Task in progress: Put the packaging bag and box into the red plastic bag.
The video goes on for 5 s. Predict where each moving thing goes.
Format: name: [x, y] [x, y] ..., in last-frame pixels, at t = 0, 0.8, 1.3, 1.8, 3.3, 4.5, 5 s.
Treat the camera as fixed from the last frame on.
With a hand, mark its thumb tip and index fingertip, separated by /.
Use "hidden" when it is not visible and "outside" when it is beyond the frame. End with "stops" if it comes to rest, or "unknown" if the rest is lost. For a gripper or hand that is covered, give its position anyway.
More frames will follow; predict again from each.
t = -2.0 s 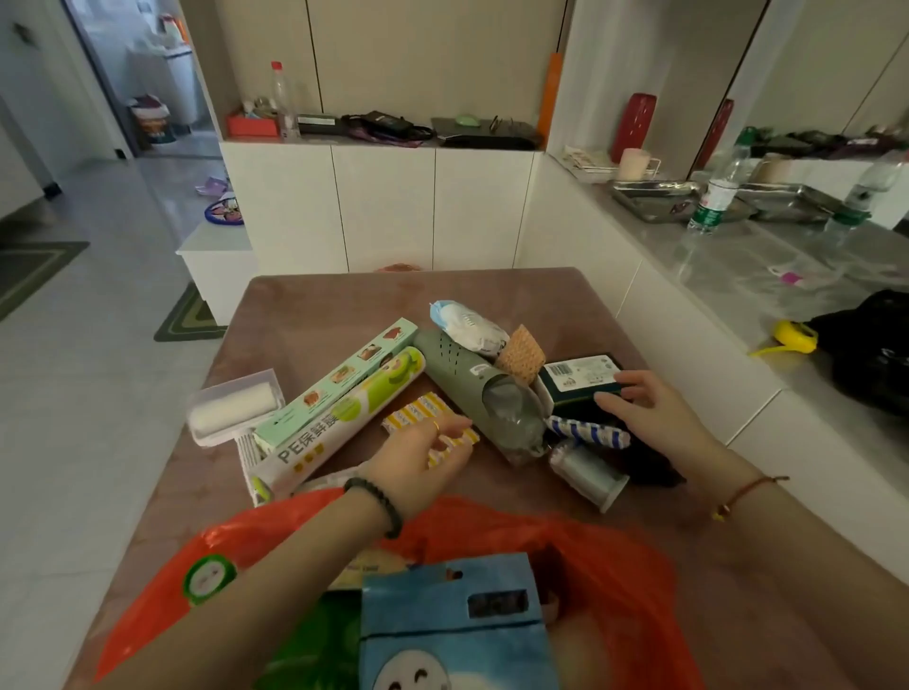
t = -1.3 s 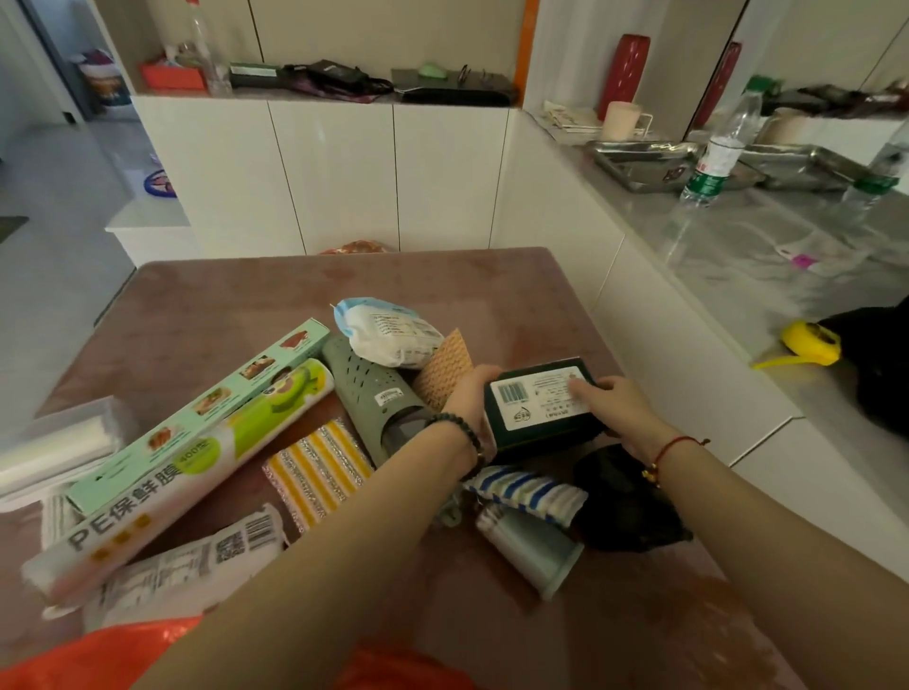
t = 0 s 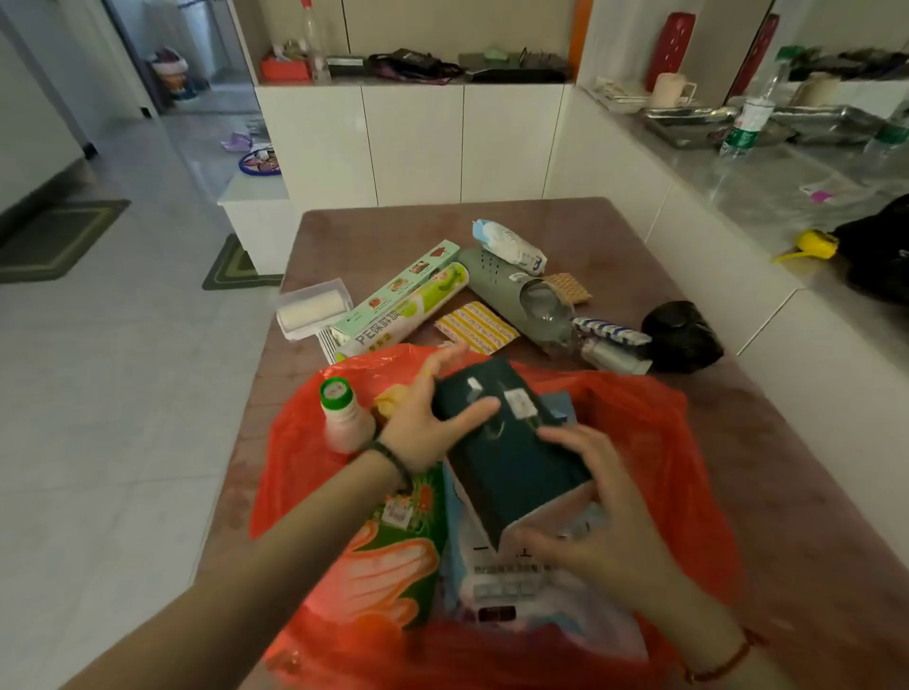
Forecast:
dark green box: [511, 448] [521, 479] [512, 464] stops
red plastic bag: [497, 519] [467, 498] [472, 466] [472, 466] [472, 466] [472, 466] [455, 447]
blue striped scouring pad: [612, 331] [612, 331] [612, 331] [612, 278] [352, 228] [334, 352] hidden
orange woven scouring pad: [567, 289] [567, 289] [567, 289] [567, 289] [394, 266] [414, 466] hidden
yellow striped scouring pad: [476, 329] [476, 329] [476, 329] [476, 329] [476, 329] [440, 372] [382, 518]
left hand: [495, 399]/[470, 339] [541, 467]/[510, 397] [478, 369]/[474, 313] [530, 257]/[525, 266] [413, 233]/[389, 241] [350, 368]/[383, 363] unknown
right hand: [511, 547]/[527, 432] [646, 366]/[639, 370] [651, 311]/[657, 303] [632, 273]/[629, 264] [461, 241]/[459, 249] [393, 421]/[402, 363] [325, 570]/[346, 504]

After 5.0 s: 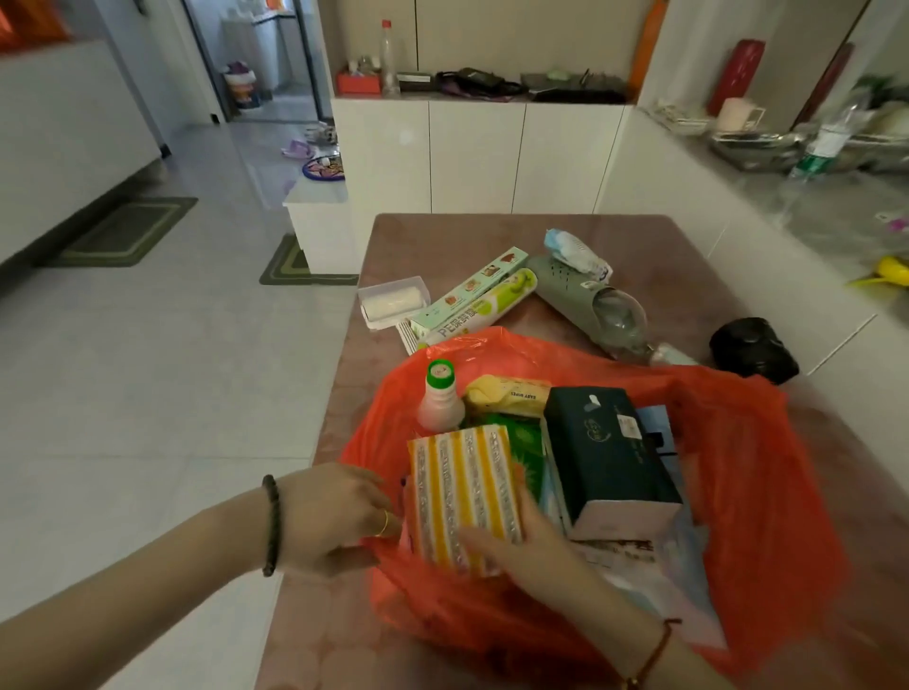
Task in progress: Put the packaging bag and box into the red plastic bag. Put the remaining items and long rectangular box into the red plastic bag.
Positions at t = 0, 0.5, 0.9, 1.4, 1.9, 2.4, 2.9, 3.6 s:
red plastic bag: [526, 441] [516, 410] stops
yellow striped scouring pad: [464, 498] [436, 488] stops
white printed packet: [528, 347] [528, 347] [528, 347] [469, 374] [521, 313] [513, 421] [503, 480] [503, 456]
right hand: [452, 523]/[469, 468] [559, 361]/[553, 373] [514, 301]/[524, 306] [496, 368]/[493, 356] [538, 293]/[543, 288] [544, 378]/[563, 328] [515, 477]/[509, 444] [669, 387]/[679, 346]

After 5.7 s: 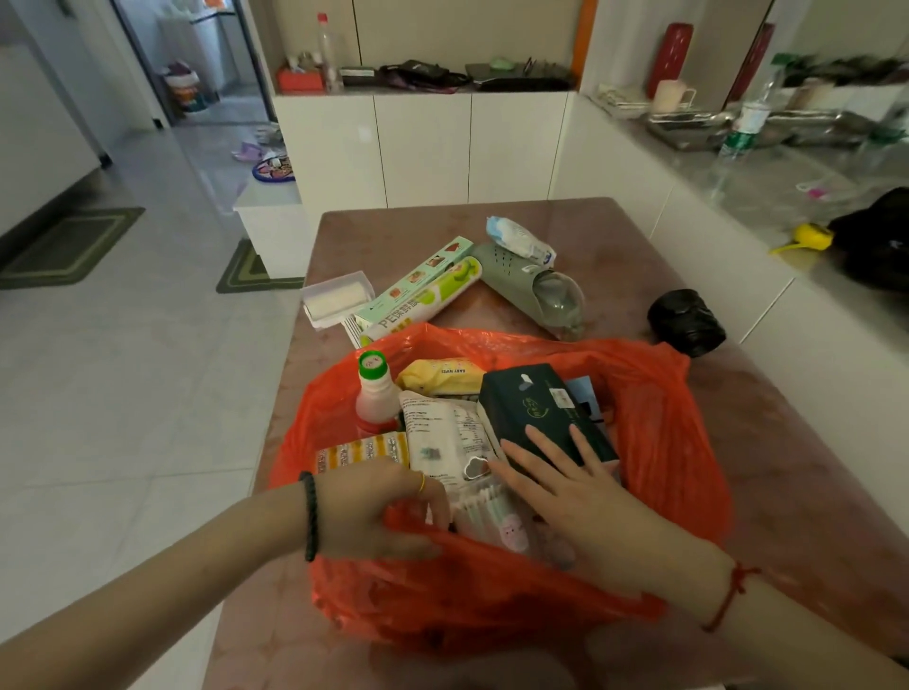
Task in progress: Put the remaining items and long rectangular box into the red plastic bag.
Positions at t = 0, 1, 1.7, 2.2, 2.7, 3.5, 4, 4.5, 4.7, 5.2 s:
red plastic bag: [504, 491] [447, 483] [447, 483] [447, 483] [447, 483] [447, 483] [447, 483] [496, 491] [492, 485] [528, 481]
spice jar with yellow lid: hidden hidden [575, 324] [534, 320] [509, 313] [518, 362] [526, 401] [615, 426] [640, 414] [633, 452]
black garbage bag roll: [686, 322] [686, 322] [686, 322] [686, 322] [680, 257] [532, 383] [589, 494] [606, 482] stops
gray-green perforated utensil holder: [530, 287] [530, 287] [509, 298] [513, 289] stops
left hand: [433, 541]/[430, 504] [549, 308]/[518, 322] [529, 295]/[501, 328] [553, 282]/[541, 285] [536, 269]/[547, 272] [548, 369]/[525, 335] [604, 466]/[578, 451] [596, 449]/[671, 437] [655, 426]/[658, 377] [650, 406]/[631, 391]
right hand: [548, 561]/[486, 445] [538, 328]/[566, 311] [571, 315]/[581, 293] [609, 292]/[621, 265] [663, 252]/[689, 235] [550, 369]/[545, 306] [652, 491]/[675, 417] [788, 421]/[770, 382] [770, 408]/[753, 377] [821, 420]/[722, 396]

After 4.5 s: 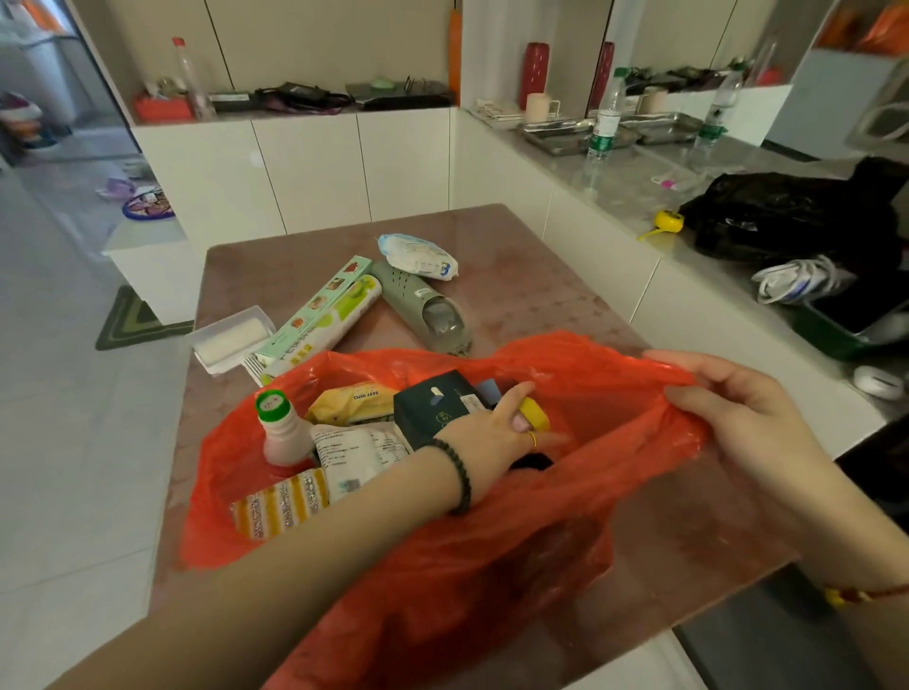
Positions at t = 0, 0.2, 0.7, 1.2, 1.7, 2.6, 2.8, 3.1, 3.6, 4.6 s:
red plastic bag: [433, 505] [427, 500] [457, 489] [466, 473] [466, 473] [466, 473] [466, 473] [466, 473] [466, 473] [432, 435]
spice jar with yellow lid: [528, 418] [548, 403] [550, 439] [553, 446] stops
blue and white packet: [418, 256] [418, 256] [418, 256] [418, 256] [418, 256] [460, 254] [415, 313] [370, 438] [375, 469] [383, 473]
left hand: [507, 446]/[570, 420] [555, 413]/[553, 367] [549, 395]/[534, 384] [389, 301]/[380, 293] [396, 250]/[373, 262] [372, 208]/[422, 240] [376, 268]/[391, 289] [336, 399]/[344, 409] [305, 393]/[304, 420] [196, 396]/[198, 402]
right hand: [655, 388]/[633, 357] [637, 380]/[617, 355] [659, 386]/[593, 377] [473, 250]/[475, 241] [431, 259]/[437, 275] [447, 193]/[426, 203] [381, 242]/[364, 253] [332, 377]/[325, 379] [354, 416]/[365, 422] [527, 273]/[524, 286]

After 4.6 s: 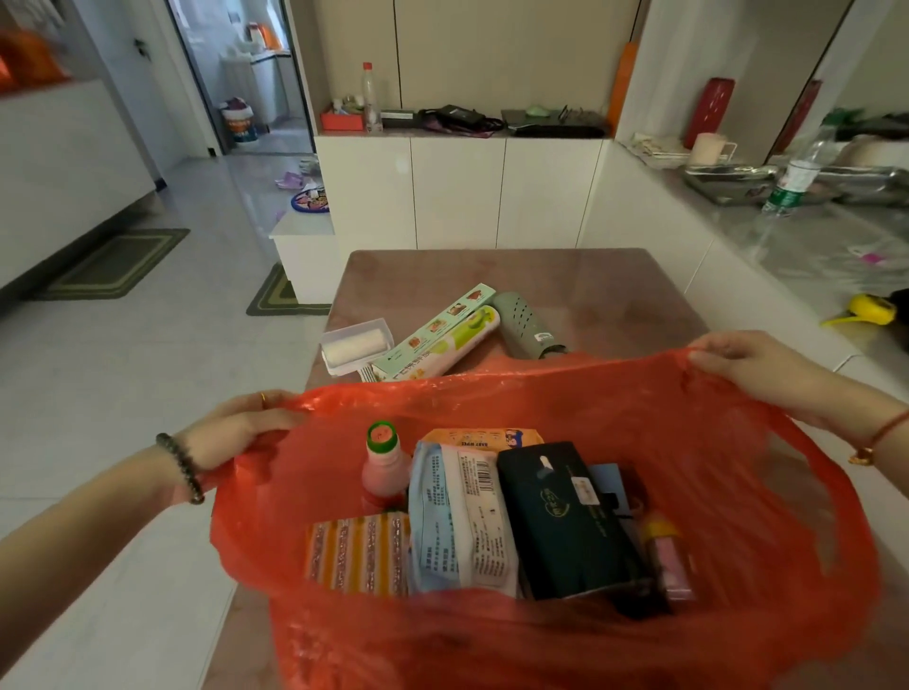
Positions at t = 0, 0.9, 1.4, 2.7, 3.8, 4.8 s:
red plastic bag: [540, 526] [402, 370] [402, 370] [535, 514] [513, 419] [546, 515]
lint roller with clear cover: [355, 347] [357, 345] [337, 293] [514, 495] hidden [531, 494]
PE cling film roll: [447, 346] [447, 346] [447, 346] [447, 346] [448, 335] [437, 395]
left hand: [322, 421]/[321, 422] [370, 361]/[364, 363] [354, 350]/[357, 342] [416, 402]/[410, 406] [419, 361]/[408, 361] [334, 375]/[335, 378]
right hand: [685, 358]/[679, 373] [359, 354]/[356, 362] [338, 338]/[340, 340] [512, 570]/[558, 598] [503, 311]/[492, 279] [474, 452]/[463, 372]

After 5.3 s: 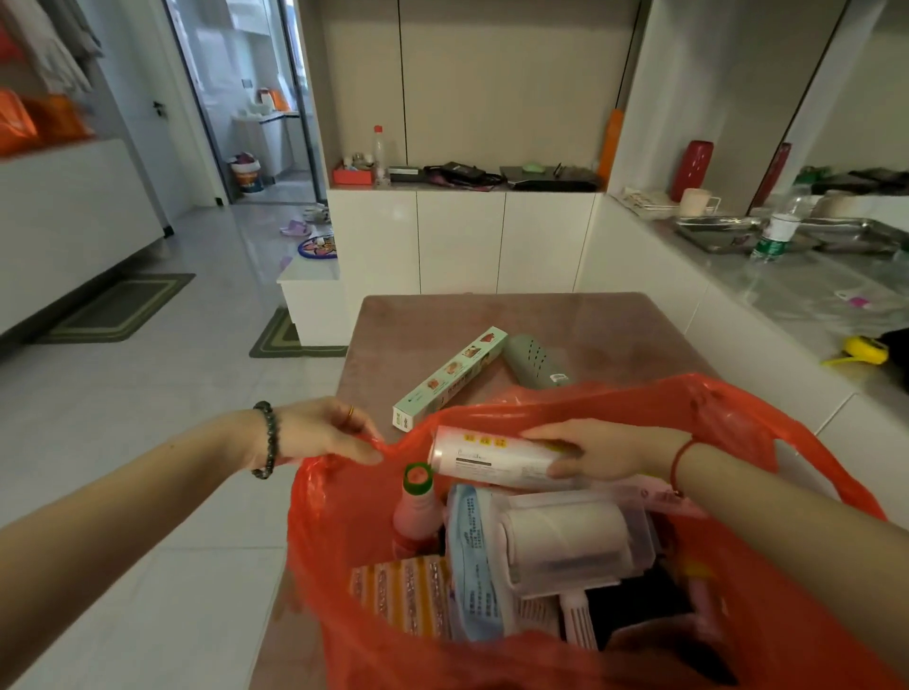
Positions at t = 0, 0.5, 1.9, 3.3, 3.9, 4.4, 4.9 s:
red plastic bag: [568, 548] [548, 566] [548, 566] [548, 566] [548, 603] [553, 583] [559, 556]
PE cling film roll: [547, 467] [565, 432] [565, 432] hidden hidden hidden hidden
long light green foil box: [450, 377] [450, 377] [469, 247] [612, 643] [587, 646] [605, 677] outside
gray-green perforated utensil holder: [535, 363] [535, 363] [570, 289] [541, 468] [547, 481] stops
left hand: [383, 487]/[385, 465] [372, 384]/[368, 399] [448, 360]/[436, 326] [447, 657]/[471, 566] [434, 678]/[448, 570] outside/[411, 584] outside/[424, 505]
right hand: [543, 469]/[517, 429] [563, 424]/[544, 426] [561, 317]/[584, 276] [569, 452]/[558, 424] [855, 553]/[872, 568] outside/[870, 609] outside

